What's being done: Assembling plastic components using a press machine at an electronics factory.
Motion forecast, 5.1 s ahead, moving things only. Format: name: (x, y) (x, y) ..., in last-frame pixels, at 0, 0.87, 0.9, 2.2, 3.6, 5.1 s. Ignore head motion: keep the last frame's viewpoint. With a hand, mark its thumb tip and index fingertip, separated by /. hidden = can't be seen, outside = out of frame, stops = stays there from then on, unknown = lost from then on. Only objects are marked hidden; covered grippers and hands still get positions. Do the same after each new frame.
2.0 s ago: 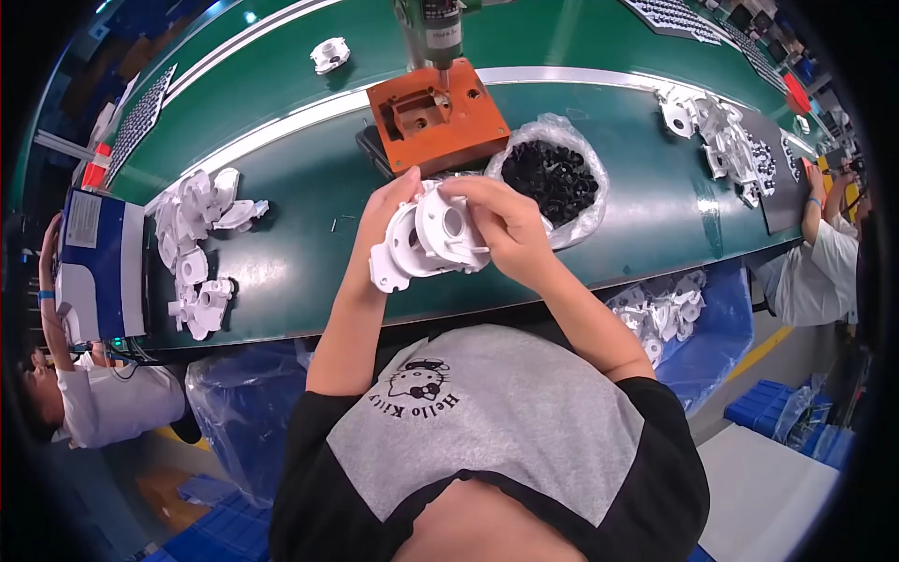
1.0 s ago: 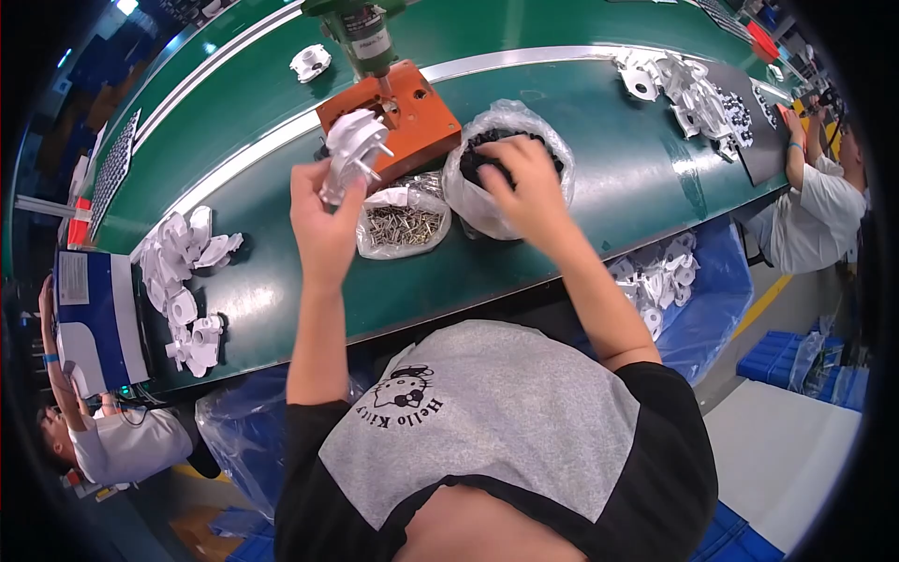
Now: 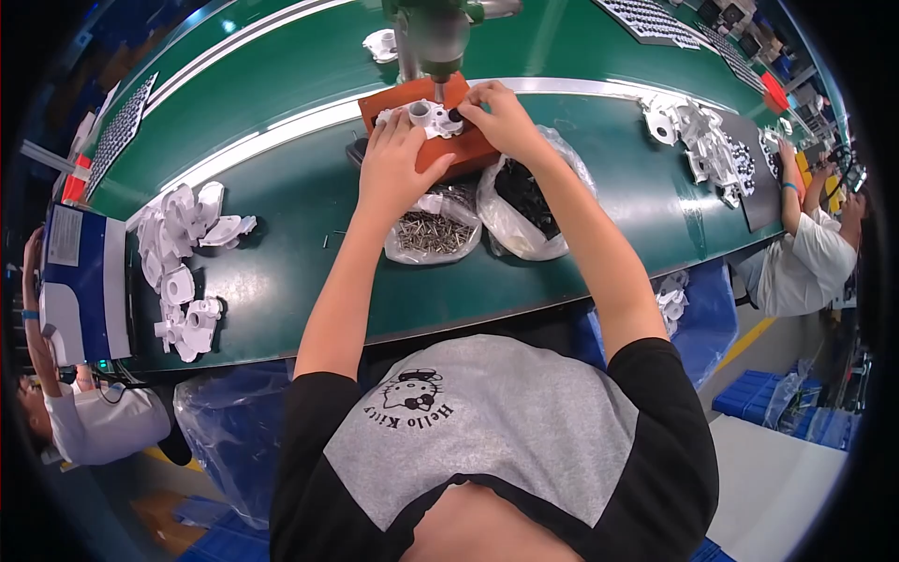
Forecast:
right hand: (461, 109)/(466, 107) (449, 101)/(452, 92) (451, 97)/(455, 90) (442, 196)/(437, 179) (451, 103)/(455, 99) (487, 101)/(474, 90)

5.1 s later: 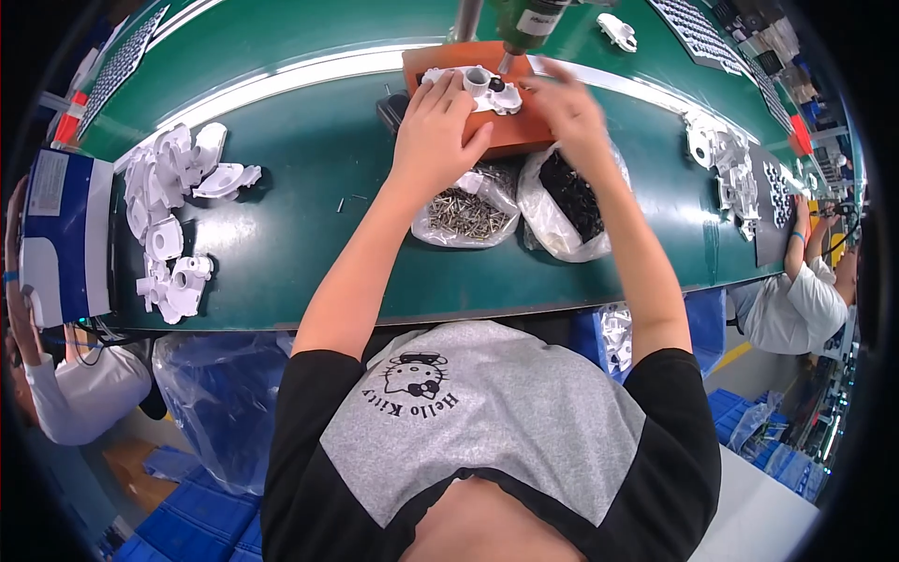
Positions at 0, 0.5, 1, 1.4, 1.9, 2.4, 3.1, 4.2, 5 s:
white plastic housing assembly: (476, 87) (477, 90) (482, 86) (482, 88) (491, 82) (402, 41) outside stops
white plastic housing assembly: (226, 180) (226, 180) (226, 180) (226, 180) (226, 180) (226, 180) (230, 177) (530, 249) (571, 235)
white plastic cover plate: (700, 143) (700, 143) (700, 143) (700, 143) (700, 143) (700, 143) (699, 141) (563, 248) (608, 242)
metal press lever with red knob: hidden hidden (708, 32) (647, 90) outside outside hidden hidden hidden
left hand: (487, 123)/(471, 100) (487, 130)/(477, 115) (485, 127)/(472, 112) (479, 123)/(466, 99) (457, 87)/(459, 61) (367, 29)/(367, 25) (211, 176)/(200, 196) (510, 222)/(509, 233) (543, 291)/(550, 233)

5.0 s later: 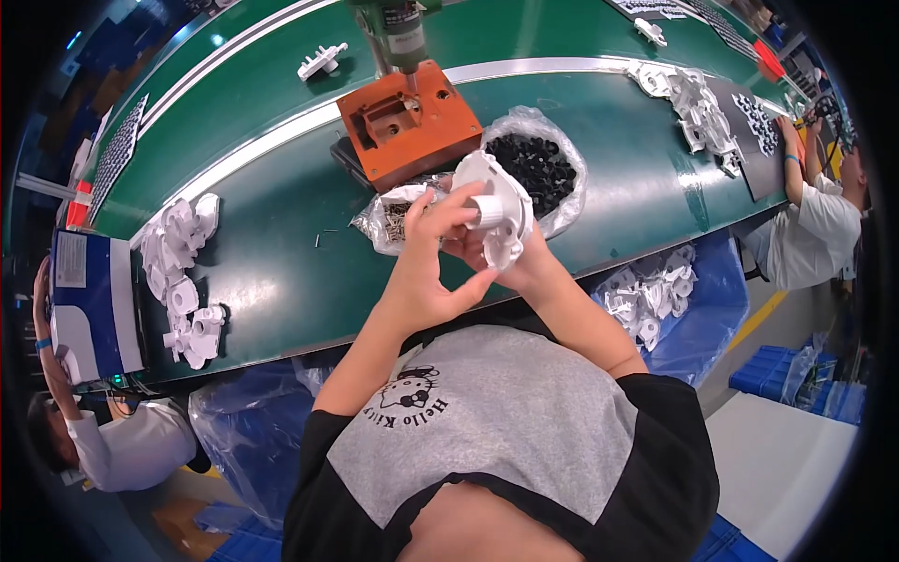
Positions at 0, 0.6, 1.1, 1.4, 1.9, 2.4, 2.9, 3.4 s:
white plastic housing assembly: (493, 209) (380, 123) (403, 102) (399, 104) (392, 111) stops
small black plastic cap: hidden hidden hidden (515, 161) (456, 129) (423, 106) (414, 102) (415, 103)
left hand: (485, 269)/(466, 213) (376, 153)/(367, 140) (407, 123)/(395, 114) (404, 124)/(397, 116) (406, 134)/(400, 123) (436, 150)/(409, 126) (410, 136)/(406, 124) (408, 138)/(403, 126)
right hand: (487, 187)/(448, 183) (534, 189)/(539, 173) (544, 178)/(545, 174) (527, 168)/(525, 161) (464, 136)/(462, 123) (423, 104)/(421, 96) (430, 122)/(424, 102) (405, 234)/(404, 225)

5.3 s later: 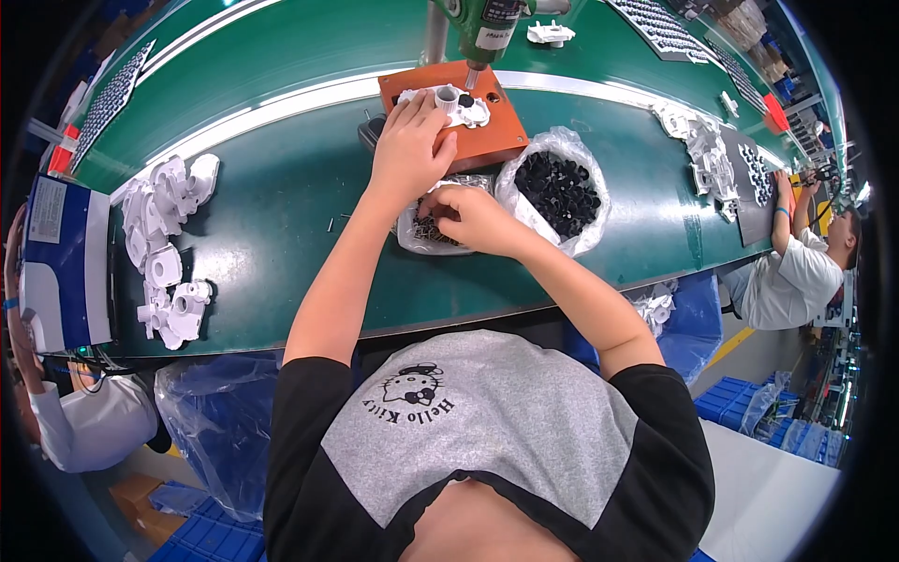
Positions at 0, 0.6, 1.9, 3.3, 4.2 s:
right hand: (441, 221)/(423, 212) (439, 219)/(425, 211) (485, 88)/(490, 87) (475, 103)/(469, 96) (476, 102)/(471, 94)

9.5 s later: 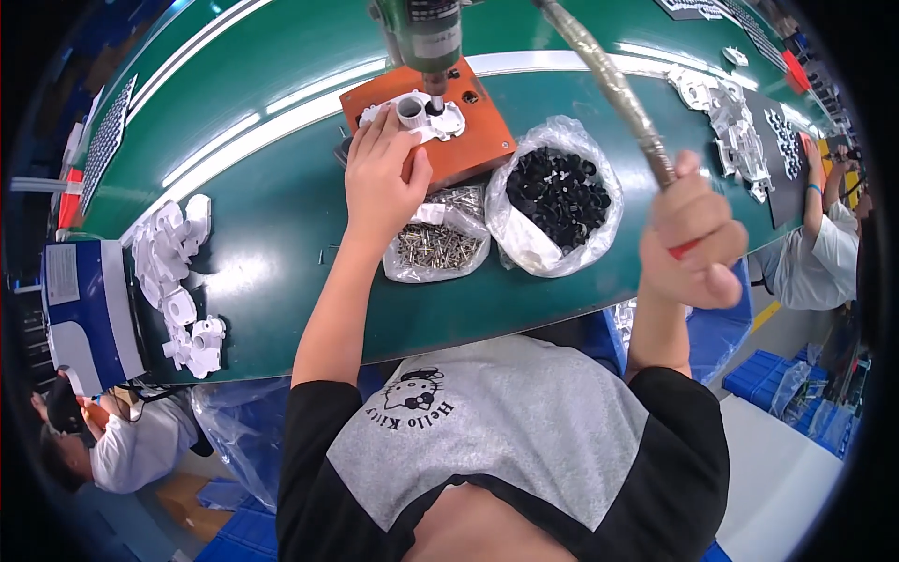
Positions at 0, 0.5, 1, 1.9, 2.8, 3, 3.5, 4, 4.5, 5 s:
white plastic housing assembly: (414, 117) (434, 110) (373, 107) hidden (407, 31) stops
small black plastic cap: (434, 108) (454, 99) hidden hidden hidden hidden hidden hidden hidden hidden
metal press lever with red knob: (615, 87) outside outside stops
bunch of white plastic cover plates: (742, 148) (742, 148) (742, 148) (689, 158) (649, 150) stops
bunch of white plastic cover plates: (709, 93) (709, 93) (709, 93) (709, 93) (698, 104) (697, 142) (685, 133) stops
bunch of white plastic housings: (190, 334) (190, 334) (190, 334) (190, 334) (190, 334) (190, 334) (190, 334) (209, 310) (303, 258) (342, 268)
white plastic cover plate: hidden hidden hidden hidden (657, 222) (657, 222) (657, 222) (657, 222) (682, 206) (704, 195)
left hand: (420, 150)/(417, 136) (416, 143)/(396, 104) (362, 101)/(349, 91) (299, 156)/(284, 142) (286, 160)/(302, 148) (350, 151)/(322, 131) (240, 247)/(221, 232) (176, 295)/(164, 295) (241, 244)/(218, 234) (152, 216)/(146, 215)

